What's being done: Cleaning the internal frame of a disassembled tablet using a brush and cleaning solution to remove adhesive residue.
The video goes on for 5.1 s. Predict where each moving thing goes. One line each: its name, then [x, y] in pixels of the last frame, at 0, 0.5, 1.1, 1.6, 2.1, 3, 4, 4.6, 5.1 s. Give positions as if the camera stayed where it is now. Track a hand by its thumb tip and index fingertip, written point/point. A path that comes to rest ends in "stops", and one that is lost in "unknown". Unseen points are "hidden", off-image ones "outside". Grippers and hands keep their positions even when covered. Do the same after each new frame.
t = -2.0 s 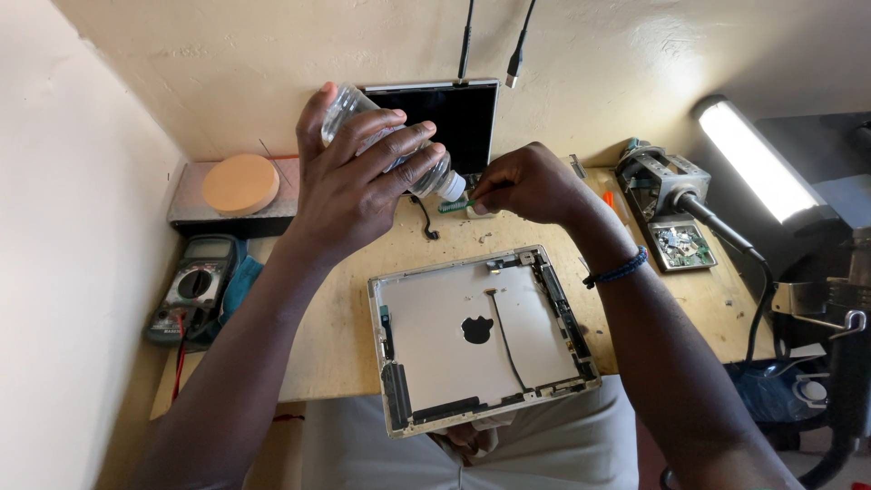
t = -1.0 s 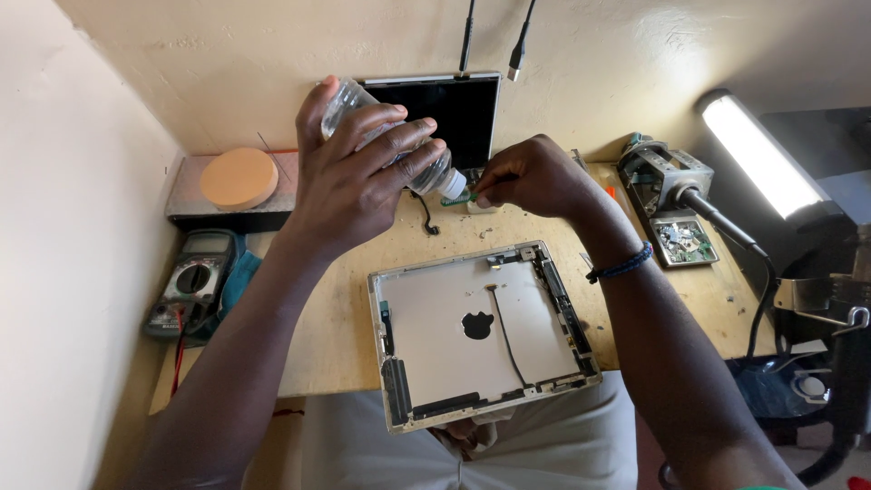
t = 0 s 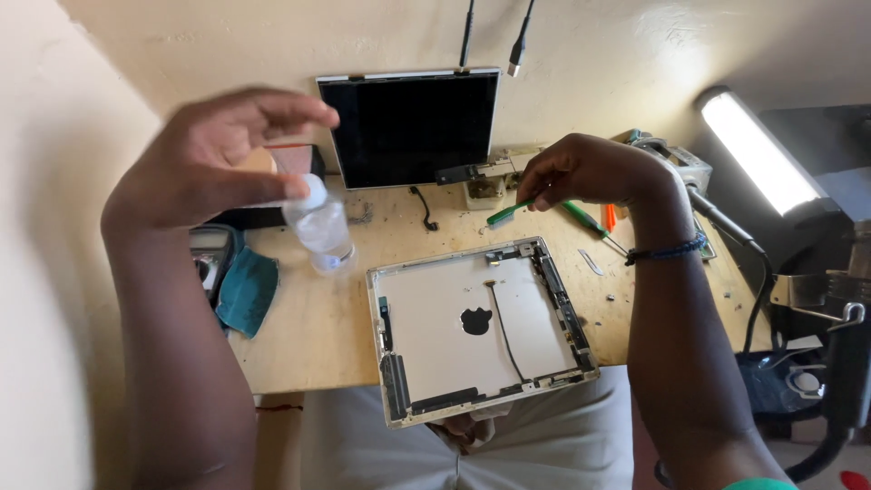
green toothbrush: [517, 207] [531, 205] [522, 193] [517, 191] [510, 184] [516, 189] [480, 200] [483, 183] [479, 183]
silver tablet back housing: [480, 329] [478, 332] [454, 303] [459, 303] [452, 298] [455, 288] [452, 311] [457, 320] [459, 315]
left hand: [302, 201]/[324, 131] [458, 261]/[461, 244] [435, 227]/[445, 234] [434, 215]/[456, 206] [428, 213]/[451, 199] [425, 210]/[446, 191] [435, 230]/[453, 223] [467, 259]/[461, 256] [470, 270]/[462, 273]
right hand: [538, 207]/[518, 200] [554, 209]/[534, 196] [546, 198]/[535, 181] [532, 197]/[531, 180] [523, 192]/[526, 175] [537, 186]/[534, 180] [491, 212]/[488, 198] [496, 194]/[492, 177] [493, 191]/[489, 176]

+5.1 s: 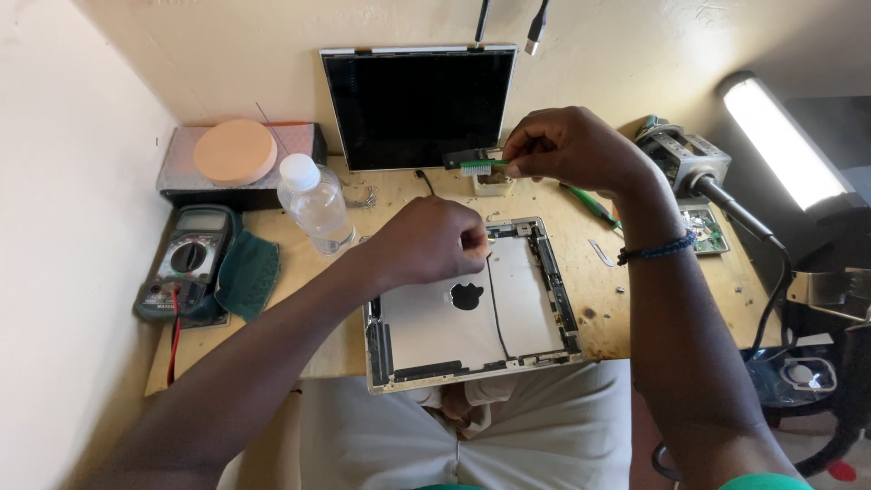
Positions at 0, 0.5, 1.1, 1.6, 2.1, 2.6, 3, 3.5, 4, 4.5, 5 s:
green toothbrush: [495, 165] [513, 157] [518, 204] [536, 195] [520, 206] [528, 201] [513, 223] [530, 215] [526, 203] [526, 220] [533, 204]
silver tablet back housing: [471, 304] [471, 304] [477, 281] stops
left hand: [483, 255]/[474, 258] [519, 266]/[519, 255] [507, 237]/[502, 233] [506, 240]/[502, 234] [509, 242]/[502, 236] [509, 247]/[507, 236] [511, 252]/[507, 239] [510, 249]/[506, 239] [508, 255]/[506, 243] [508, 263]/[507, 247] [504, 257]/[506, 240]
right hand: [509, 174]/[506, 158] [534, 165]/[527, 152] [534, 194]/[523, 184] [545, 189]/[535, 183] [534, 199]/[530, 190] [541, 196]/[533, 189] [527, 211]/[515, 204] [540, 205]/[524, 198] [540, 197]/[523, 187] [543, 212]/[528, 207] [547, 203]/[530, 194]

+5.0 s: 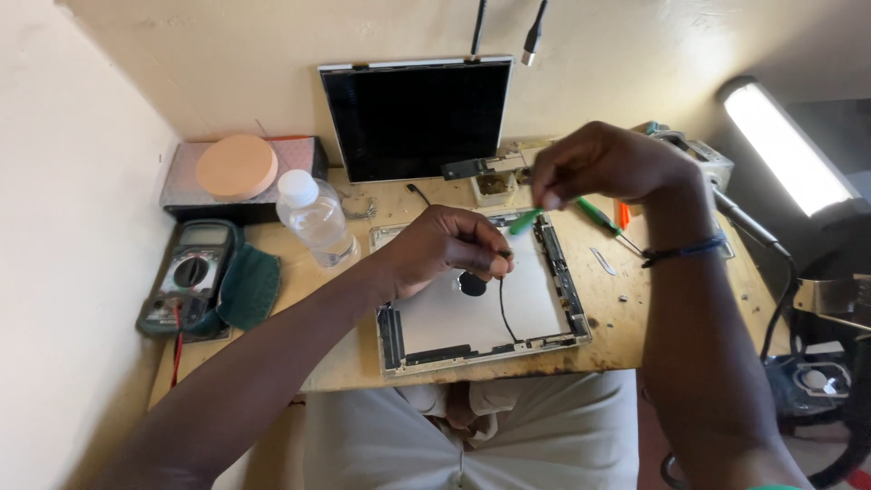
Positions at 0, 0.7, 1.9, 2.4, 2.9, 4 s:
green toothbrush: [532, 215] [521, 214] [546, 117] [556, 102] [594, 61] [599, 59]
left hand: [504, 268]/[505, 251] [504, 266]/[503, 250] [472, 197]/[481, 187] [440, 176]/[462, 164] [511, 271]/[477, 277] [466, 186]/[474, 191]
right hand: [546, 214]/[528, 205] [541, 212]/[520, 205] [540, 134]/[529, 141] [542, 128]/[533, 128] [570, 79]/[562, 95] [573, 77]/[566, 93]

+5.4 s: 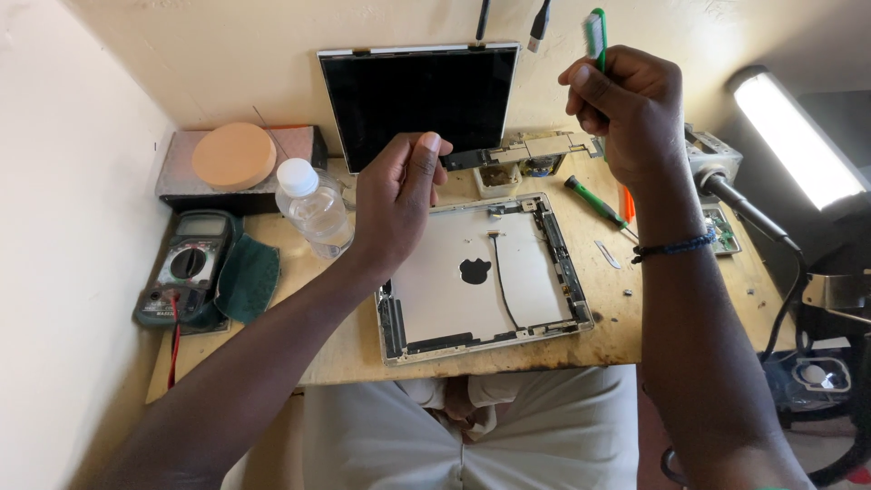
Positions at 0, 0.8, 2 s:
green toothbrush: [600, 49] [599, 50] [564, 95]
left hand: [431, 145]/[451, 153] [432, 144]/[450, 155] [454, 212]/[457, 203]
right hand: [574, 68]/[565, 84] [573, 68]/[565, 86] [549, 103]/[559, 114]

